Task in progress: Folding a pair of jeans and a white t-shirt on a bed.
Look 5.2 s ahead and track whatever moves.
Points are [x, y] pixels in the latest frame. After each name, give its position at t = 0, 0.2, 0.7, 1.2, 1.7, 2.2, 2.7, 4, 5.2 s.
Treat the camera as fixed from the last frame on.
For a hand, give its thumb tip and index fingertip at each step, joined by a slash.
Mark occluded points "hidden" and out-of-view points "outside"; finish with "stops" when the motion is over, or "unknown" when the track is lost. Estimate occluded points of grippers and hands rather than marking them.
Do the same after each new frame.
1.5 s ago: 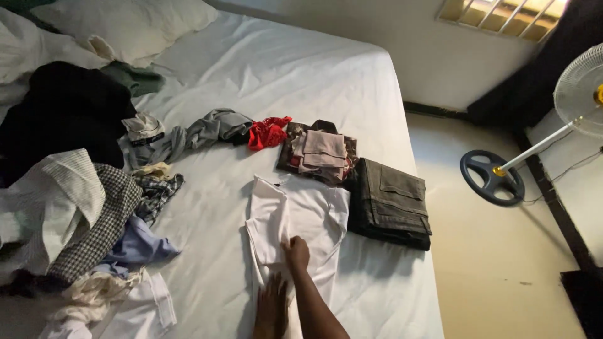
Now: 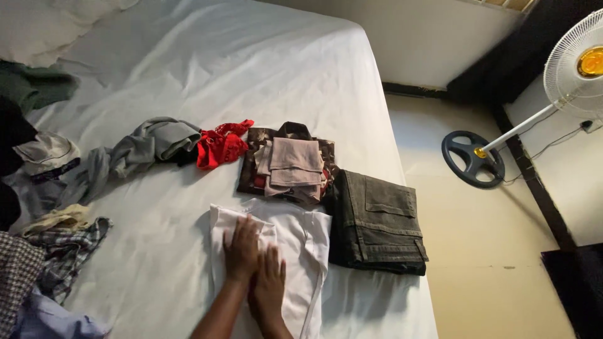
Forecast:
white t-shirt: [273, 266] [276, 265] [273, 269] [269, 269] [249, 266] [250, 259] [250, 261] [259, 268] [259, 271]
left hand: [256, 239]/[256, 224] [259, 238]/[248, 215] [271, 236]/[259, 219] [298, 229]/[291, 228] [209, 238]/[201, 236] [258, 236]/[254, 220] [244, 234]/[232, 218] [257, 255]/[250, 248] [249, 224]/[243, 224]
right hand: [256, 274]/[264, 254] [247, 269]/[262, 243] [268, 287]/[290, 261] [309, 270]/[312, 265] [265, 254]/[276, 233] [259, 231]/[269, 210] [257, 254]/[270, 230] [282, 233]/[292, 222] [267, 256]/[276, 239]

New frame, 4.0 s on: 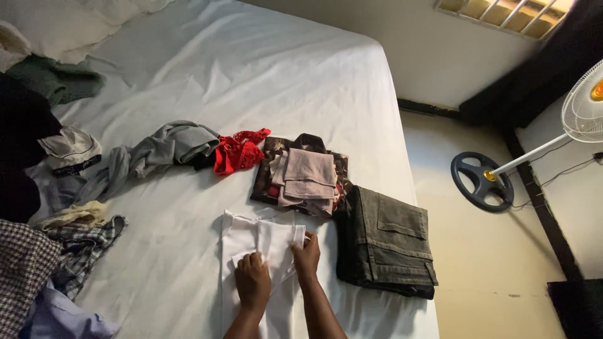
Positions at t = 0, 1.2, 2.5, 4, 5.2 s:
white t-shirt: [268, 275] [268, 279] [262, 284] outside outside
left hand: [267, 263]/[260, 255] [261, 231]/[256, 231] [285, 257]/[280, 230] outside outside
right hand: [292, 242]/[302, 231] [277, 264]/[286, 248] [281, 272]/[293, 260] outside outside

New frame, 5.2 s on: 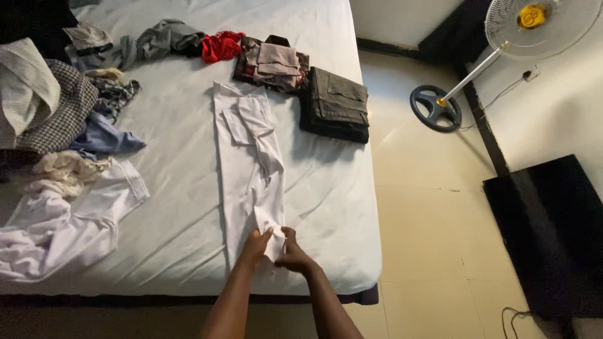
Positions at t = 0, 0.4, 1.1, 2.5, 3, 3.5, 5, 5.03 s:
white t-shirt: [252, 179] [253, 184] [256, 179] [251, 179] [253, 176] [253, 187] [245, 163] [246, 163]
left hand: [274, 229]/[275, 231] [274, 240]/[269, 244] [263, 253]/[263, 248] [267, 231]/[261, 230] [271, 248]/[260, 236] [269, 245]/[264, 225] [229, 176]/[220, 179] [231, 174]/[220, 177]
right hand: [274, 259]/[285, 225] [297, 263]/[295, 242] [280, 245]/[279, 234] [278, 263]/[284, 234] [293, 259]/[290, 255] [269, 241]/[272, 221] [270, 177]/[271, 177] [269, 174]/[269, 174]

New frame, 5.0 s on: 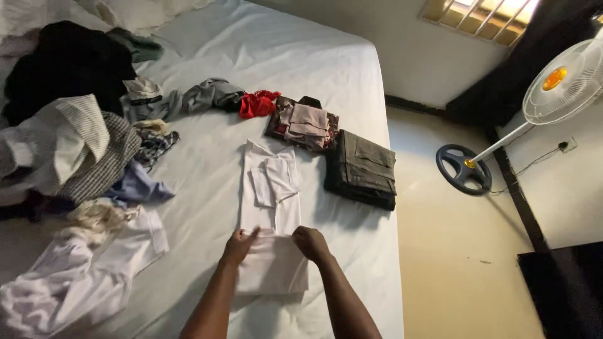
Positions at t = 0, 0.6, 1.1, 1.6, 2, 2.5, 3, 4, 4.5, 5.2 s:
white t-shirt: [272, 220] [272, 213] [272, 203] [271, 213] [273, 211] [276, 209] [276, 212] [273, 211] [277, 191] [272, 186]
left hand: [258, 230]/[246, 231] [252, 229]/[246, 214] [277, 240]/[271, 219] [261, 241]/[252, 226] [254, 232]/[244, 230] [264, 261]/[255, 259] [257, 268]/[250, 273] [246, 288]/[251, 263] [250, 227]/[248, 228] [248, 203]/[242, 205]
right hand: [294, 235]/[294, 234] [289, 222]/[284, 214] [278, 232]/[283, 213] [282, 235]/[292, 212] [297, 239]/[310, 228] [306, 246]/[310, 248] [304, 263]/[307, 264] [311, 281]/[305, 259] [311, 236]/[310, 229] [299, 201]/[302, 205]

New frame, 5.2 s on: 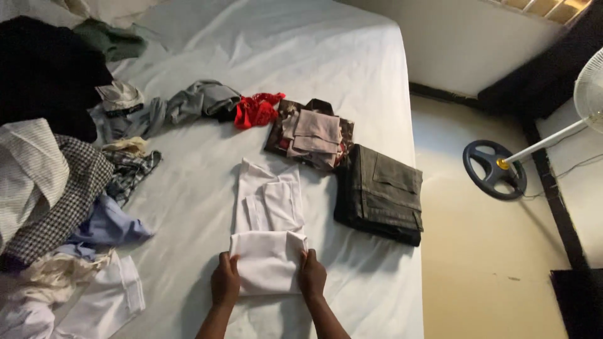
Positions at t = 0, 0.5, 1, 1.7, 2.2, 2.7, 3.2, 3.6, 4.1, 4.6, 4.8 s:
white t-shirt: [269, 230] [272, 230] [270, 226] [276, 230] [272, 246] [270, 259] [271, 261] [267, 259] [265, 258] [296, 173] [301, 155]
left hand: [238, 254]/[231, 254] [269, 258]/[259, 239] [271, 243]/[252, 225] [253, 197]/[234, 190] [243, 232]/[245, 221] [261, 239]/[263, 224] [270, 256]/[260, 236] [251, 259]/[232, 245] [250, 244]/[239, 246] [278, 163]/[269, 159] [284, 144]/[275, 142]
right hand: [302, 251]/[306, 254] [282, 256]/[287, 235] [273, 240]/[288, 218] [294, 194]/[309, 186] [302, 234]/[300, 217] [279, 227]/[279, 217] [273, 247]/[289, 225] [277, 255]/[303, 236] [285, 245]/[290, 247] [319, 172]/[322, 175] [324, 154]/[329, 155]

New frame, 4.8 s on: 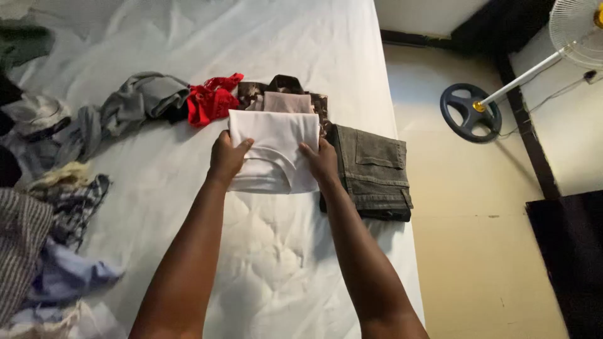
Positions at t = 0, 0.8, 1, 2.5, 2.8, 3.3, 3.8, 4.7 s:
white t-shirt: [274, 151] [285, 114] [283, 122] [301, 112] stops
left hand: [253, 141]/[242, 138] [265, 103]/[248, 93] [281, 109]/[277, 91] [178, 279]/[140, 264] outside outside outside outside
right hand: [302, 145]/[307, 144] [308, 109]/[321, 104] [294, 108]/[304, 94] [203, 275]/[206, 234] outside/[132, 315] outside outside outside

